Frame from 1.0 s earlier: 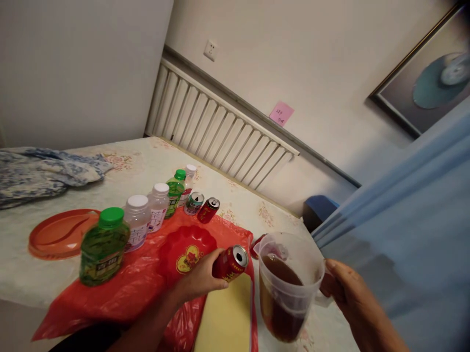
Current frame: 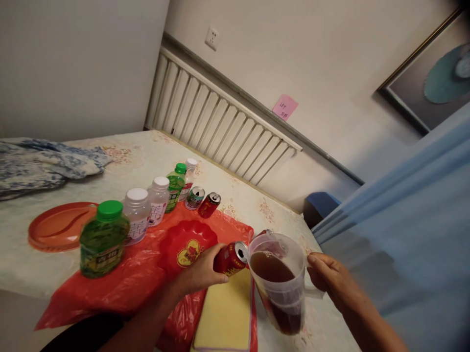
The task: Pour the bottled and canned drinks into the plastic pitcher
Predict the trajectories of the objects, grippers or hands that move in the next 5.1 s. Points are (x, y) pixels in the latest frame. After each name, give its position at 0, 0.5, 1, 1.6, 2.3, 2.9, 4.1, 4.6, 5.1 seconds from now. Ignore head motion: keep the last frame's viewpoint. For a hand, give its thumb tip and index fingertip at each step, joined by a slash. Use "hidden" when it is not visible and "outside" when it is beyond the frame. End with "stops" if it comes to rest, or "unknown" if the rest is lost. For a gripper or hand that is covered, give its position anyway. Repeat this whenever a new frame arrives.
right hand: (306, 253)/(322, 277) (304, 251)/(321, 272) (302, 250)/(321, 270) (300, 250)/(320, 269) (300, 249)/(319, 268) (299, 250)/(319, 266) stops

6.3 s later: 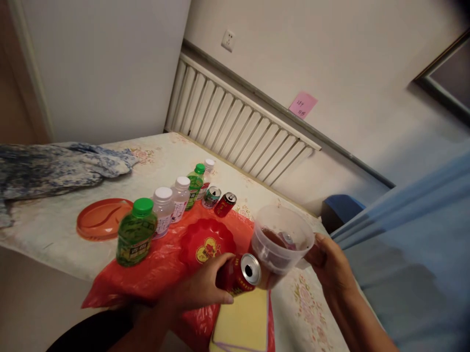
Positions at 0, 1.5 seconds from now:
clear plastic pitcher: (279, 244) (226, 229)
red drink can: (241, 274) (260, 282)
left hand: (229, 302)/(237, 258) (256, 306)/(262, 273)
right hand: (314, 235)/(323, 256) (262, 301)/(269, 272)

